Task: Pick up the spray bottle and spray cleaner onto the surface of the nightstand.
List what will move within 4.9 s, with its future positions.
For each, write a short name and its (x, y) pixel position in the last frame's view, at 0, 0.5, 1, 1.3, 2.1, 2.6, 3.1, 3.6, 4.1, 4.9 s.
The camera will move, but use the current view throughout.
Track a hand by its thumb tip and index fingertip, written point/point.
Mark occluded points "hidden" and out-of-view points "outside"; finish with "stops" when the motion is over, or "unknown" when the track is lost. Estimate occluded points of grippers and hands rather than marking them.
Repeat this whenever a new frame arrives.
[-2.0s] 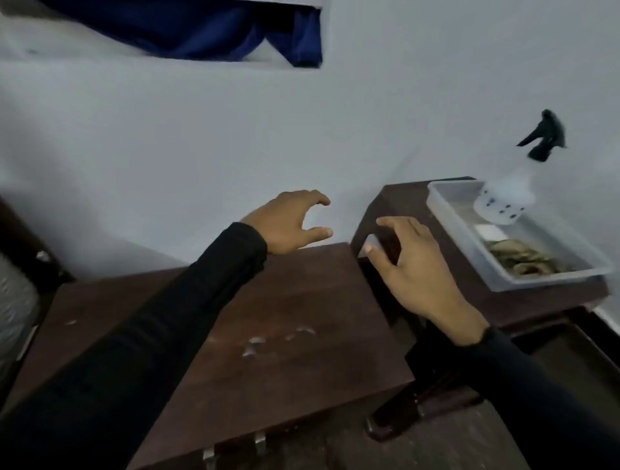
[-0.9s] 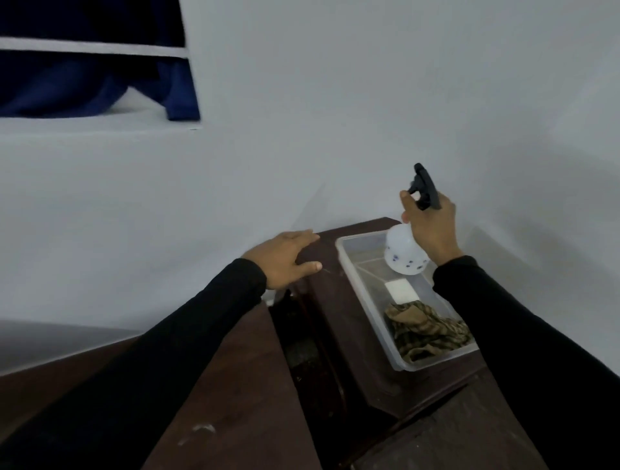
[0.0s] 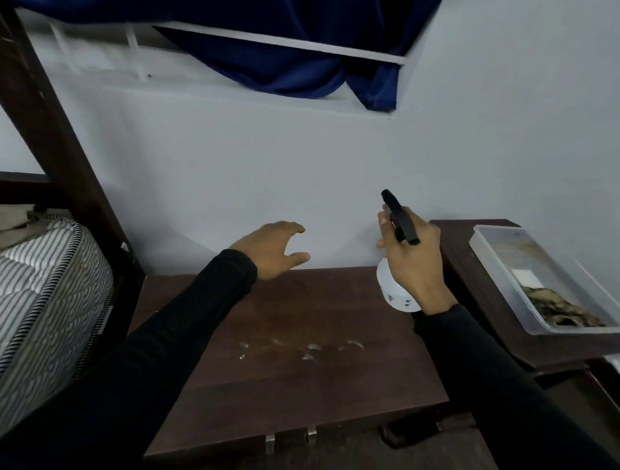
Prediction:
white spray bottle with black trigger: (402, 268) (467, 330) (400, 465) outside outside outside outside outside outside outside
left hand: (309, 252)/(304, 226) (344, 299)/(331, 269) (254, 379)/(208, 332) (214, 413)/(168, 359) (269, 422)/(213, 353) (329, 418)/(277, 347) (357, 402)/(308, 337) (205, 424)/(151, 385) (173, 441)/(133, 404) outside/(249, 469)
right hand: (385, 214)/(381, 218) (411, 275)/(411, 283) (344, 390)/(346, 397) (281, 398)/(282, 404) (321, 404)/(328, 427) (361, 420)/(378, 464) (413, 405)/(425, 450) (266, 435)/(282, 457) (209, 447)/(221, 469) outside

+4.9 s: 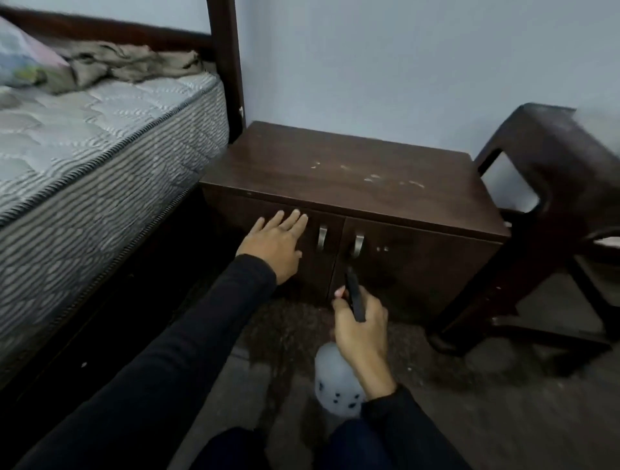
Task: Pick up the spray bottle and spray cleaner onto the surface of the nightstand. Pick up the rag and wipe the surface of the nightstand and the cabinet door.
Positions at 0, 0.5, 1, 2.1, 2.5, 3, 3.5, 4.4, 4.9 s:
white spray bottle with black trigger: (344, 359) (376, 374) (378, 370) (308, 361) (350, 355) (516, 203) outside outside outside
left hand: (295, 253)/(304, 216) (303, 308)/(309, 270) (321, 321)/(323, 280) (262, 304)/(256, 266) (286, 300)/(283, 259) (500, 151)/(484, 126) outside/(612, 55) outside outside
right hand: (338, 303)/(333, 305) (372, 298)/(368, 314) (380, 294)/(374, 317) (293, 281)/(293, 310) (348, 294)/(345, 309) (552, 103)/(537, 134) outside outside outside

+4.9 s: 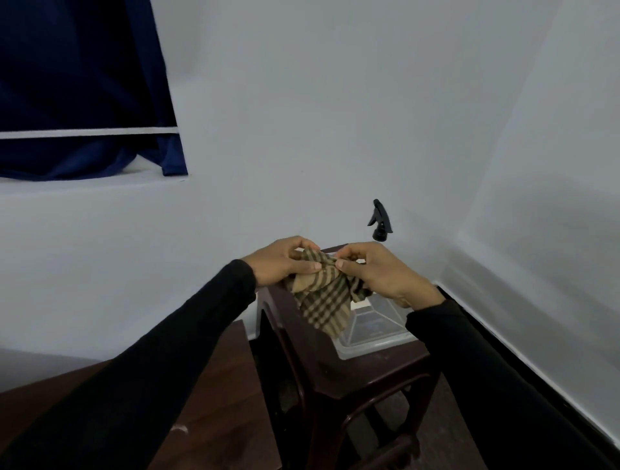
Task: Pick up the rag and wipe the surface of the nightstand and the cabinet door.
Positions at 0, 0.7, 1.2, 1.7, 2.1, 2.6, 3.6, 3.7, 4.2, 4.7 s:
tan checkered rag: (325, 289) (184, 381) (216, 352) (218, 346) (188, 353) (74, 392) (39, 420) (113, 398) (69, 445) (26, 433)
left hand: (319, 266)/(320, 258) (133, 406)/(142, 383) (137, 393)/(140, 369) (88, 397)/(97, 375) (10, 419)/(21, 394) outside outside outside outside/(7, 413) outside
right hand: (336, 262)/(332, 266) (198, 375)/(203, 362) (213, 358)/(220, 339) (203, 350)/(214, 340) (166, 362)/(181, 348) (51, 417)/(55, 401) (21, 442)/(32, 417) (117, 409)/(124, 386) outside/(54, 448) outside/(5, 460)

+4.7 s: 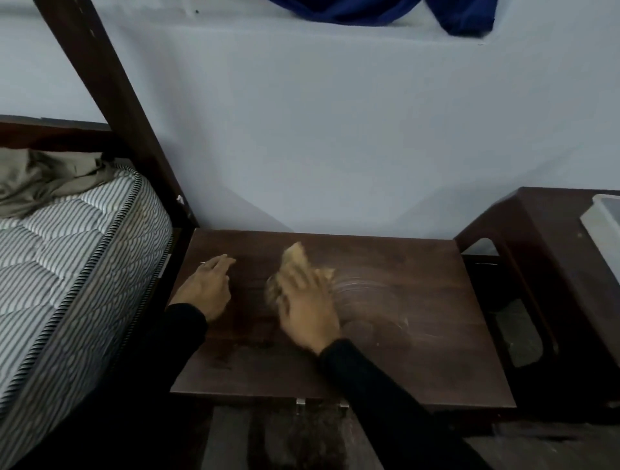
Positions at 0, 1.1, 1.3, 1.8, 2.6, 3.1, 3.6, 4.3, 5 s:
tan checkered rag: (298, 276) (188, 278) (271, 254) (414, 268) (396, 269) (338, 287) (271, 257) (221, 250) (453, 308)
left hand: (221, 277)/(230, 258) (137, 305)/(145, 283) (179, 289)/(183, 268) (273, 267)/(272, 248) (304, 269)/(300, 250) (252, 273)/(255, 256) (155, 285)/(161, 263) (148, 306)/(146, 282) (317, 273)/(318, 249)
right hand: (284, 312)/(278, 288) (177, 300)/(173, 280) (258, 264)/(256, 247) (413, 270)/(412, 262) (399, 270)/(395, 251) (330, 302)/(329, 275) (231, 272)/(242, 243) (195, 267)/(200, 242) (426, 332)/(431, 308)

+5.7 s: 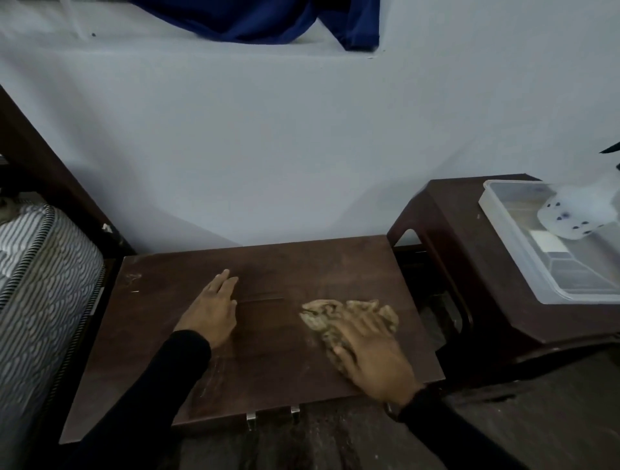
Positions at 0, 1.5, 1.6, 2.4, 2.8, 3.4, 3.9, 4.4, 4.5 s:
tan checkered rag: (347, 324) (134, 317) (128, 338) (374, 330) (373, 252) (392, 292) (334, 344) (288, 347) (305, 306)
left hand: (232, 298)/(234, 272) (19, 414)/(27, 374) (42, 402)/(39, 368) (253, 312)/(255, 284) (250, 306)/(250, 277) (286, 295)/(289, 269) (227, 318)/(231, 290) (161, 350)/(158, 318) (143, 361)/(138, 330)
right hand: (336, 347)/(332, 318) (104, 360)/(112, 320) (96, 386)/(105, 341) (351, 350)/(353, 322) (355, 257)/(357, 238) (375, 306)/(376, 279) (326, 354)/(323, 321) (273, 369)/(265, 334) (276, 316)/(281, 288)

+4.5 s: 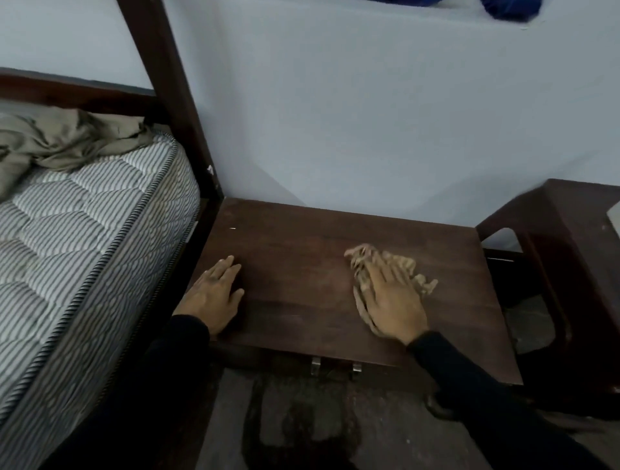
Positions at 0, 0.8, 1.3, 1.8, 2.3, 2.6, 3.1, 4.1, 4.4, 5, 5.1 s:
tan checkered rag: (387, 277) (259, 215) (249, 213) (225, 294) (440, 354) (466, 390) (393, 361) (354, 359) (355, 376) (391, 376) (401, 373)
left hand: (240, 286)/(237, 260) (174, 313)/(163, 290) (153, 312)/(153, 289) (181, 294)/(181, 277) (291, 372)/(289, 338) (326, 416)/(335, 374) (334, 382)/(342, 348) (300, 393)/(315, 360) (288, 400)/(292, 369) (291, 398)/(287, 370) (295, 398)/(291, 371)
right hand: (360, 279)/(366, 255) (237, 222)/(240, 200) (223, 222)/(230, 202) (204, 320)/(203, 292) (418, 351)/(419, 324) (446, 394)/(446, 363) (379, 377)/(371, 357) (346, 372)/(338, 355) (343, 380)/(336, 367) (382, 369)/(387, 364) (384, 367)/(393, 354)

